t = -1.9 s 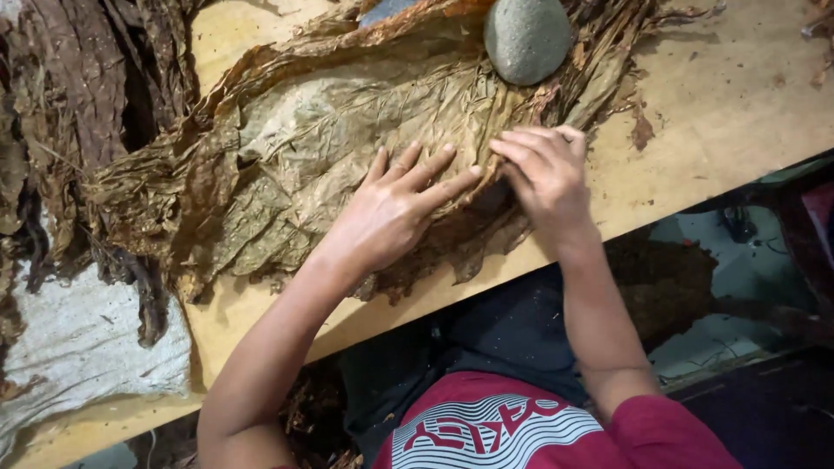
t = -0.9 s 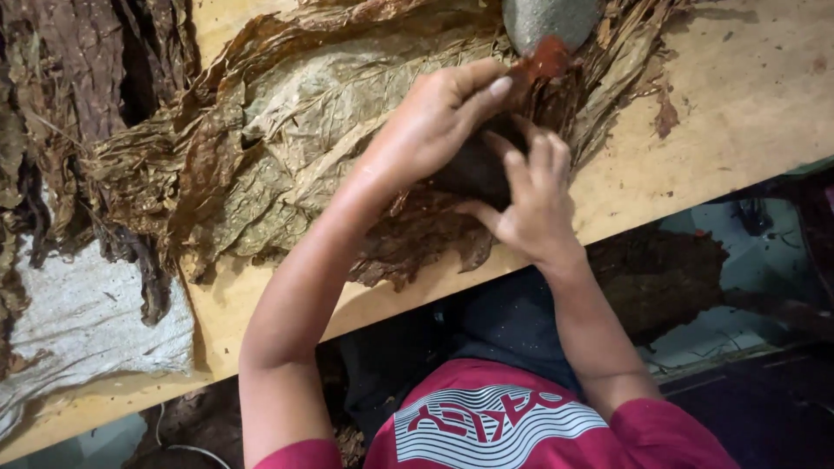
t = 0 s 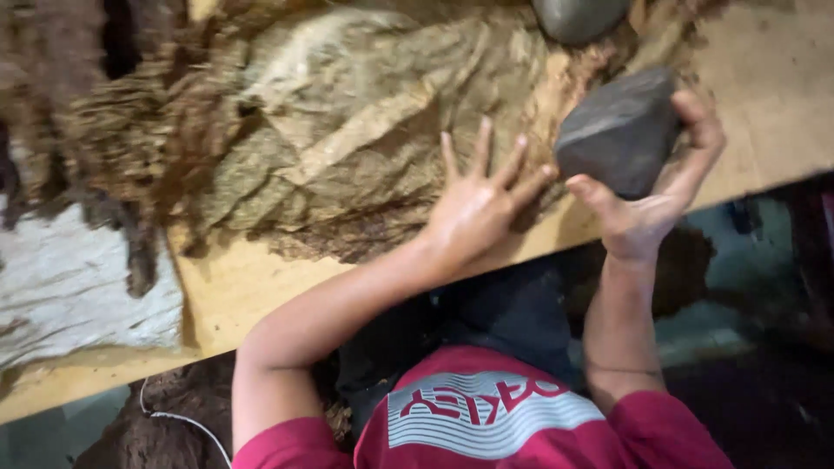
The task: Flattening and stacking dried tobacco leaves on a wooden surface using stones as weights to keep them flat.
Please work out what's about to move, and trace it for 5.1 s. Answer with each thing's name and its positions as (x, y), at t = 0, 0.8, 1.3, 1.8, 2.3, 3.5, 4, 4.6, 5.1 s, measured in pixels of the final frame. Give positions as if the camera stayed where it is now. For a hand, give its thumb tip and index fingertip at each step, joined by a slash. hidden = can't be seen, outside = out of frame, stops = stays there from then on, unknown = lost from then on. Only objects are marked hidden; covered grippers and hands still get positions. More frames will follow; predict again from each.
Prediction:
dark angular stone: (618, 134) (515, 122) (531, 127) stops
large tan dried tobacco leaf: (371, 117) (358, 96) (358, 106) (362, 88) (364, 102) (327, 105) (327, 102) (388, 104) (393, 103)
left hand: (520, 208)/(552, 166) (518, 227)/(535, 206) (292, 39)/(246, 19) outside outside (460, 43)/(474, 37) (457, 44)/(472, 37) outside outside
right hand: (576, 174)/(680, 103) (494, 162)/(528, 86) (404, 172)/(402, 97) (394, 193)/(378, 127) (449, 6)/outside outside outside outside outside

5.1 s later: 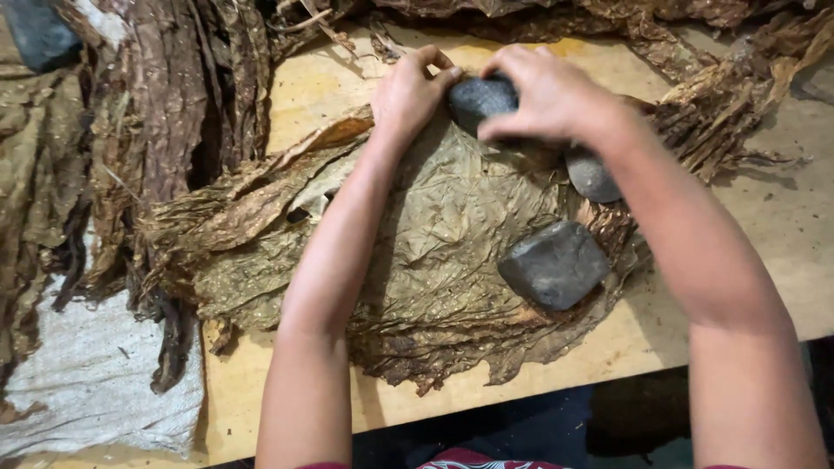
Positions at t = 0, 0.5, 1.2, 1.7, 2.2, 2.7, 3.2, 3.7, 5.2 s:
blue-gray rounded triangular stone: (486, 106) (492, 106) (492, 106) (492, 106) (492, 106) (486, 113) (477, 122) stops
large tan dried tobacco leaf: (424, 221) (426, 223) (423, 224) (422, 225) (422, 229) (416, 224) (394, 229) (402, 211) (395, 214)
left hand: (462, 69)/(449, 74) (462, 72)/(453, 75) (473, 75)/(475, 54) (471, 63)/(473, 40) (457, 97)/(448, 70) (411, 82)/(395, 74) (323, 174)/(312, 140) (276, 108)/(267, 110) (226, 149)/(190, 153)
right hand: (482, 141)/(484, 82) (548, 90)/(513, 79) (520, 65)/(512, 59) (505, 51)/(505, 59) (492, 76)/(495, 70) (492, 125)/(477, 82) (398, 226)/(390, 169) (328, 280)/(328, 210) (332, 279)/(327, 220)

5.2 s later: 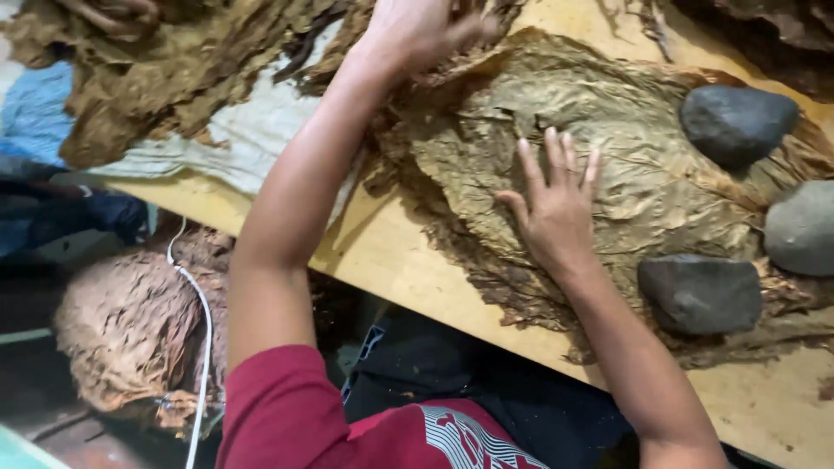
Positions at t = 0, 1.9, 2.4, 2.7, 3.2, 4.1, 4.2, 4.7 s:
small dark oval stone: hidden (497, 128) (521, 121) (496, 85) (330, 43) (435, 95) stops
large tan dried tobacco leaf: (586, 169) (598, 169) (674, 154) (621, 159) (569, 175) (581, 174) (582, 173) (584, 168)
left hand: (495, 27)/(458, 14) (541, 34)/(540, 12) (515, 140)/(515, 95) (502, 105)/(489, 75) (363, 57)/(321, 13) (514, 83)/(498, 40) (510, 73)/(504, 43) (530, 57)/(536, 39)
right hand: (498, 191)/(522, 139) (621, 199)/(589, 198) (754, 205)/(741, 166) (566, 196)/(527, 158) (460, 218)/(433, 191) (435, 240)/(418, 195) stops

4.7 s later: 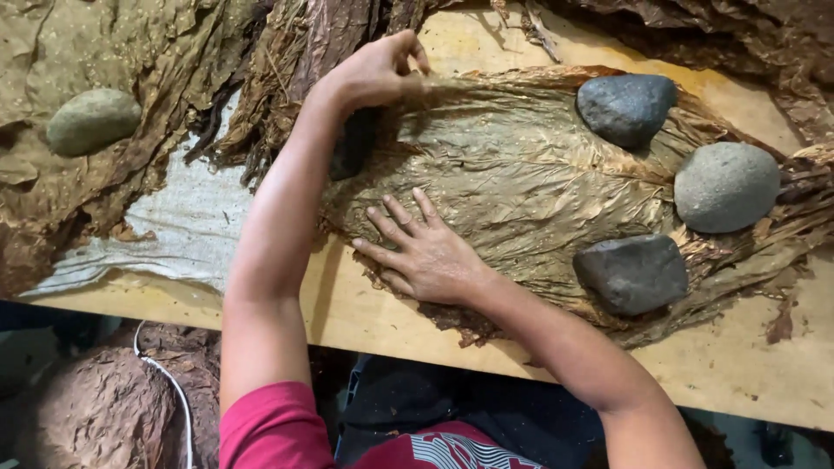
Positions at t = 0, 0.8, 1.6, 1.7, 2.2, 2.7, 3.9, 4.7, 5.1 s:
large tan dried tobacco leaf: (502, 176) (501, 175) (522, 183) (522, 183) (522, 183) (522, 183) (503, 182) (490, 178) (502, 177)
left hand: (422, 88)/(423, 71) (450, 47)/(445, 39) (509, 140)/(478, 83) (501, 136)/(475, 80) (480, 110)/(467, 84) (547, 133)/(539, 99) (570, 80)/(560, 76) (536, 72)/(512, 67) (518, 81)/(489, 77)
right hand: (378, 276)/(355, 241) (378, 286)/(379, 269) (410, 256)/(408, 242) (430, 209)/(440, 173) (433, 206)/(462, 155) (447, 204)/(460, 162) (430, 253)/(450, 169) (421, 256)/(448, 177) (421, 256)/(448, 177)

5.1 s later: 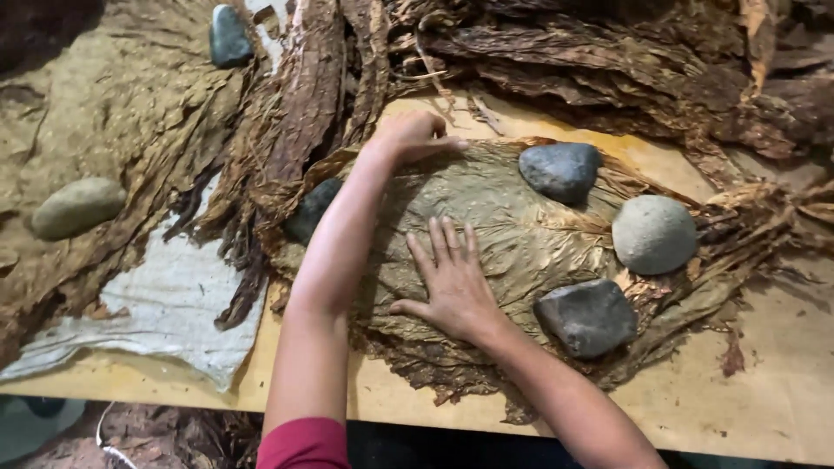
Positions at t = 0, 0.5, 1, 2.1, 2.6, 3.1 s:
large tan dried tobacco leaf: (463, 234) (450, 228) (452, 229) (476, 249) (471, 242) (472, 239)
left hand: (467, 152)/(443, 149) (448, 131)/(422, 136) (466, 158)/(458, 146) (492, 194)/(490, 162) (410, 141)/(405, 118) (355, 103)/(350, 113)
right hand: (388, 313)/(410, 238) (391, 312)/(406, 238) (394, 324)/(393, 269) (382, 381)/(382, 314) (379, 376)/(366, 302) (378, 376)/(365, 299)

